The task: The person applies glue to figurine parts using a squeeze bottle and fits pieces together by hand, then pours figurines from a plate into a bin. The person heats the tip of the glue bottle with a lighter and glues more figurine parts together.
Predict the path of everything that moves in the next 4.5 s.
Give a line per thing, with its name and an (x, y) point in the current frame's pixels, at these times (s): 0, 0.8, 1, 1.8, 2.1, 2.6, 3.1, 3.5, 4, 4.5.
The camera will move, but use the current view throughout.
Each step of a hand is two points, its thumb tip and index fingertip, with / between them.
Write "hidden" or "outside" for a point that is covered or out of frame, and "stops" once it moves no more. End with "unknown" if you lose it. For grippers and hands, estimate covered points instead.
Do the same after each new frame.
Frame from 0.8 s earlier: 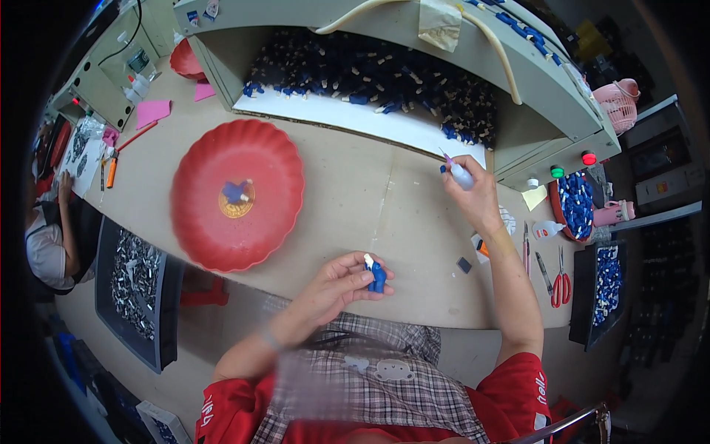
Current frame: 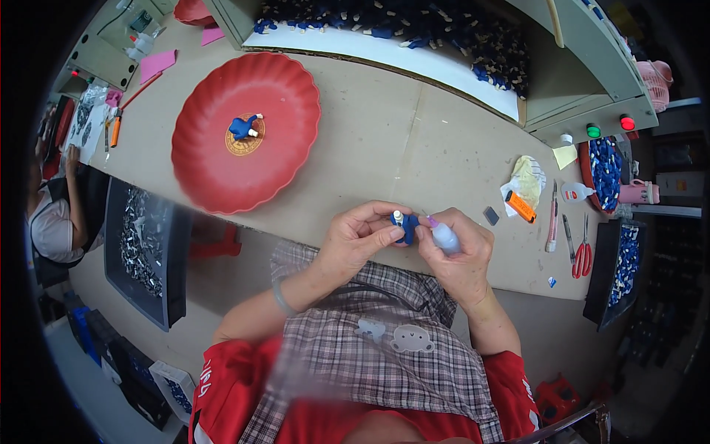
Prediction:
small glue squeeze bottle with purple nozzle: (444, 235) (425, 271) (424, 270) (428, 282) (427, 281) (432, 271) (431, 262) (427, 256) (424, 256) (455, 223)
blue figurine body with white neck: (404, 226) (399, 239) (399, 241) (398, 253) (398, 253) (392, 246) (391, 251) (391, 248) (390, 245) (392, 232)
left hand: (398, 230)/(406, 210) (394, 243)/(405, 224) (396, 248)/(405, 227) (395, 254)/(405, 236) (394, 253)/(406, 236) (378, 245)/(401, 235) (379, 244)/(395, 236) (377, 244)/(394, 231) (378, 242)/(394, 227) (388, 230)/(398, 210)
right hand: (422, 229)/(428, 220) (413, 253)/(418, 239) (413, 253)/(416, 240) (405, 262)/(413, 254) (406, 262)/(413, 253) (399, 258)/(412, 244) (400, 252)/(409, 245) (399, 249)/(406, 247) (397, 245)/(405, 242) (430, 225)/(427, 214)

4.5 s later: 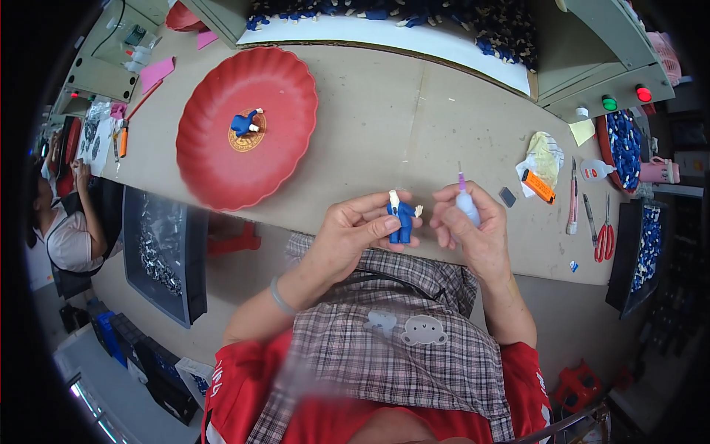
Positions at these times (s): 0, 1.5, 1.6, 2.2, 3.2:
small glue squeeze bottle with purple nozzle: (467, 206) (442, 240) (443, 240) (452, 221) (481, 230)
blue figurine body with white neck: (401, 219) (402, 228) (403, 228) (412, 232) (403, 222)
small blue figurine arm: (414, 211) (416, 226) (418, 226) (425, 218) (412, 210)
left hand: (396, 217)/(407, 195) (402, 231)/(407, 211) (402, 232)/(407, 211) (400, 235)/(413, 204) (393, 219)/(411, 197)
right hand: (440, 209)/(437, 198) (412, 230)/(424, 223) (412, 230)/(424, 224) (422, 225)/(425, 211) (489, 234)/(497, 194)

